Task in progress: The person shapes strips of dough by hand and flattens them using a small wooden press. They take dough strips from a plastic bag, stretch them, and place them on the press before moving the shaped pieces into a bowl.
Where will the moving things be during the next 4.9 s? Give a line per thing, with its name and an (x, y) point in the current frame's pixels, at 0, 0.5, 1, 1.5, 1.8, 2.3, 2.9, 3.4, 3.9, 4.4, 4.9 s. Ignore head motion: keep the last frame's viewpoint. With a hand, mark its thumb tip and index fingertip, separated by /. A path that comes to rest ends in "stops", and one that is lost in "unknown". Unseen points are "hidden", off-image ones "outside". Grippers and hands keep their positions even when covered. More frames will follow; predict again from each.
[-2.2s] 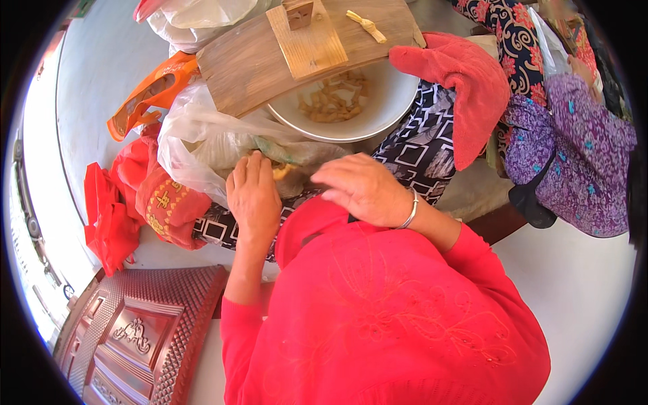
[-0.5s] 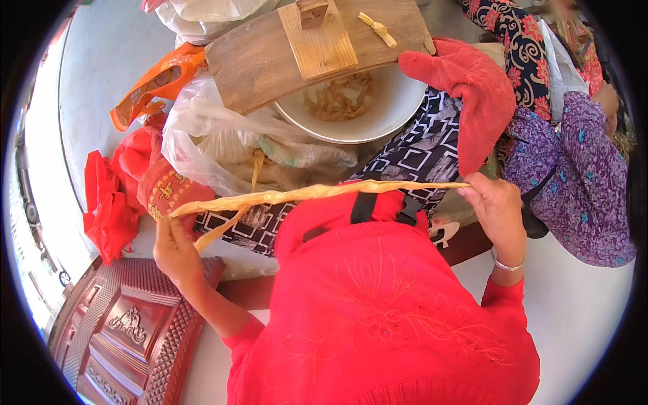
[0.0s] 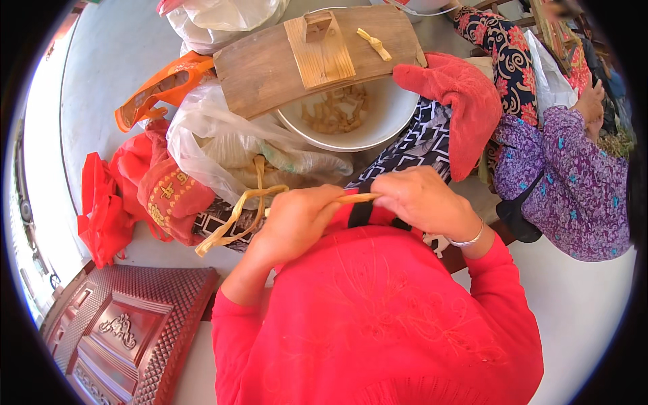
long yellow dough strip: (349, 199) (339, 179) (360, 96) (359, 121) (354, 102) (330, 129) (322, 78) (310, 81) (338, 153) (344, 114) (347, 123)
knotted dough piece: hidden hidden hidden hidden hidden hidden hidden (342, 72) (361, 47) stops
left hand: (336, 205)/(342, 191) (324, 149)/(319, 150) (361, 116)/(365, 99) (349, 125)/(352, 106) (351, 108)/(340, 105) (318, 142)/(315, 137) (303, 77)/(309, 82) (302, 78)/(305, 85) (322, 101)/(333, 116) (338, 130)/(340, 128) (348, 130)/(347, 111)
right hand: (377, 202)/(385, 196) (353, 173)/(350, 180) (355, 93)/(351, 82) (356, 117)/(339, 120) (353, 113)/(349, 109) (366, 97)/(362, 80) (344, 67)/(340, 66) (344, 65)/(345, 61) (332, 147)/(326, 157) (347, 113)/(346, 108) (343, 127)/(334, 125)

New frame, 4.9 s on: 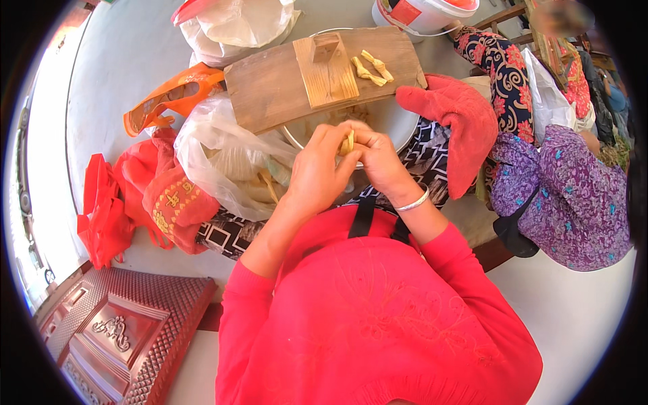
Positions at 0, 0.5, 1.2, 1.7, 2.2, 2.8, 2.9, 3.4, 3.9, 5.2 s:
long yellow dough strip: (348, 142) (345, 152) (336, 110) (289, 173) (330, 161) (350, 125) (349, 136) (342, 135) (334, 148) (287, 178)
left hand: (349, 148)/(349, 130) (331, 161)/(338, 166) (322, 112)/(323, 114) (299, 83)/(298, 85) (327, 121)/(326, 130) (344, 142)/(345, 136) (337, 147)/(336, 139) (343, 141)/(340, 128) (318, 163)/(320, 162) (297, 98)/(299, 98)
right hand: (345, 145)/(337, 143) (357, 135)/(352, 127) (357, 101)/(352, 99) (352, 79)/(352, 76) (329, 159)/(333, 164) (353, 129)/(347, 120) (350, 139)/(347, 137) (342, 141)/(336, 141) (356, 129)/(348, 117) (367, 67)/(368, 61)

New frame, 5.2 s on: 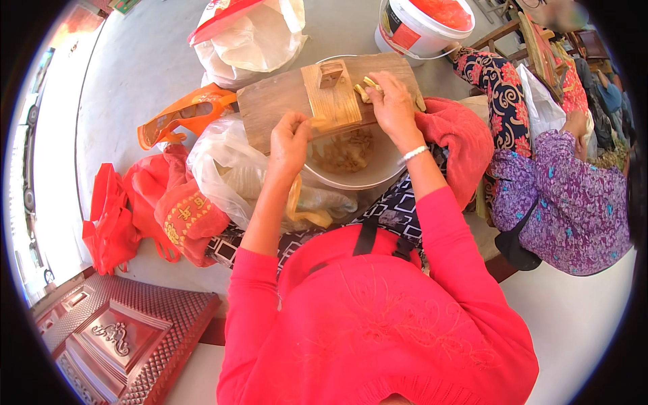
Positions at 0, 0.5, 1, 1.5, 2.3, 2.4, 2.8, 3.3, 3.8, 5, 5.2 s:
long yellow dough strip: (295, 197) (322, 217) (361, 147) (354, 162) (358, 167) (347, 169) (350, 153) (344, 159) (347, 151) (331, 114) (312, 189)
left hand: (305, 122)/(307, 122) (353, 153)/(355, 151) (354, 156)/(364, 148) (342, 170)/(342, 164) (345, 182)/(352, 188) (339, 185)/(339, 186) (337, 168)/(336, 160) (344, 168)/(341, 175) (338, 146)/(339, 162) (316, 111)/(313, 112) (311, 122)/(307, 125)
right hand: (370, 93)/(371, 88) (349, 140)/(353, 141) (354, 143)/(341, 137) (348, 161)/(347, 168) (366, 145)/(361, 143) (370, 143)/(365, 134) (360, 153)/(365, 142) (358, 158)/(353, 140) (360, 150)/(356, 145) (351, 111)/(348, 108) (360, 117)/(361, 112)

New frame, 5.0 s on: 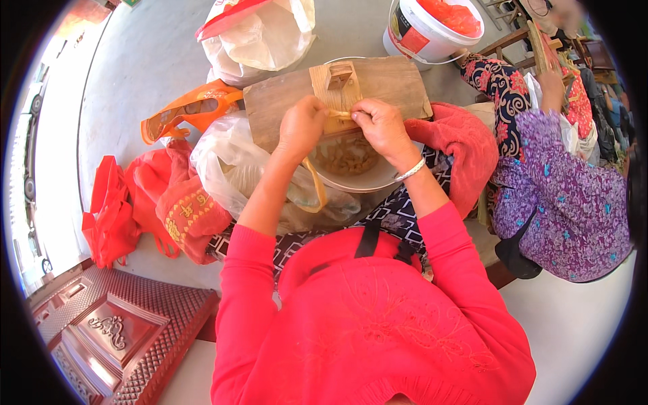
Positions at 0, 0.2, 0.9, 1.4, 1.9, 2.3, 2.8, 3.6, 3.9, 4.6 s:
long yellow dough strip: (337, 114) (316, 190) (376, 157) (356, 159) (357, 152) (343, 165) (353, 170) (315, 111) (309, 124) (348, 170)
knotted dough piece: hidden hidden hidden hidden hidden hidden hidden (356, 118) (351, 141) hidden
left hand: (322, 111)/(319, 112) (317, 122)/(313, 125) (359, 159)/(371, 160) (351, 171)/(350, 164) (357, 156)/(354, 151) (330, 176)/(329, 171) (339, 168)/(335, 166) (310, 110)/(309, 110) (312, 131)/(319, 128) (361, 182)/(361, 173)
right hand: (358, 113)/(355, 109) (367, 119)/(368, 114) (367, 161)/(351, 155) (354, 159)/(355, 161) (355, 161)/(350, 155) (373, 155)/(368, 139) (371, 167)/(364, 162) (365, 113)/(363, 112) (365, 144)/(355, 131) (365, 179)/(367, 175)

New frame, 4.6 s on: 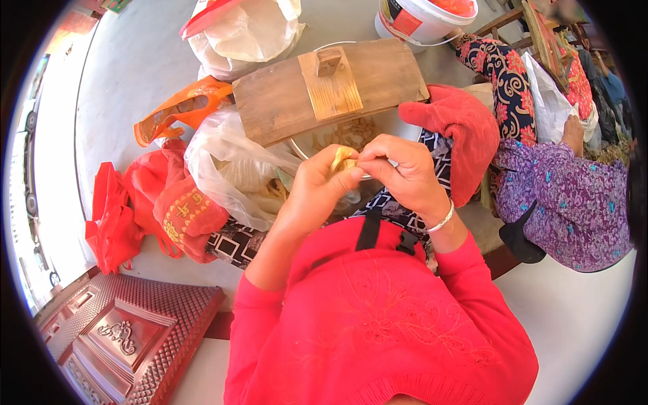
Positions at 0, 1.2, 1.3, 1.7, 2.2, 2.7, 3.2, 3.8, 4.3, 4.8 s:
long yellow dough strip: (343, 158) (408, 250) (406, 200) (355, 142) (360, 156) (329, 153) (349, 144) (345, 134) (348, 140) (337, 98)
left hand: (358, 169)/(358, 160) (372, 271)/(391, 225) (373, 250)/(391, 196) (357, 161)/(362, 153) (364, 161)/(363, 142) (318, 167)/(318, 163) (336, 142)/(335, 143) (333, 142)/(335, 140) (338, 135)/(340, 144) (316, 100)/(319, 100)
right hand: (362, 166)/(364, 161) (373, 286)/(352, 276) (356, 251)/(336, 234) (352, 140)/(351, 126) (355, 155)/(347, 157) (383, 128)/(381, 118) (367, 132)/(363, 134) (367, 135)/(371, 133) (360, 138)/(356, 137) (359, 94)/(356, 92)

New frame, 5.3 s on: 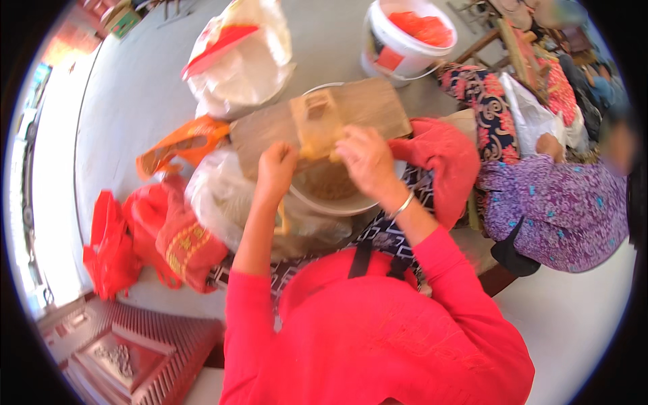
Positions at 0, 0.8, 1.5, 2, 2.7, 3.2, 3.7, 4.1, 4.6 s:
long yellow dough strip: (282, 216) (361, 365) (342, 173) (342, 175) (340, 187) (345, 187) (341, 195) (340, 185) (317, 142)
left hand: (293, 153)/(294, 156) (316, 308)/(298, 281) (333, 184)/(333, 176) (340, 179)/(340, 166) (330, 196)/(325, 194) (336, 192)/(331, 191) (331, 199)/(329, 207) (330, 185)/(329, 200) (301, 136)/(302, 142)
right hand: (343, 153)/(343, 149) (365, 362)/(357, 358) (339, 176)/(346, 174) (343, 183)/(340, 181) (353, 177)/(353, 164) (366, 155)/(357, 154) (352, 189)/(347, 187) (353, 189)/(350, 188) (335, 136)/(333, 134)

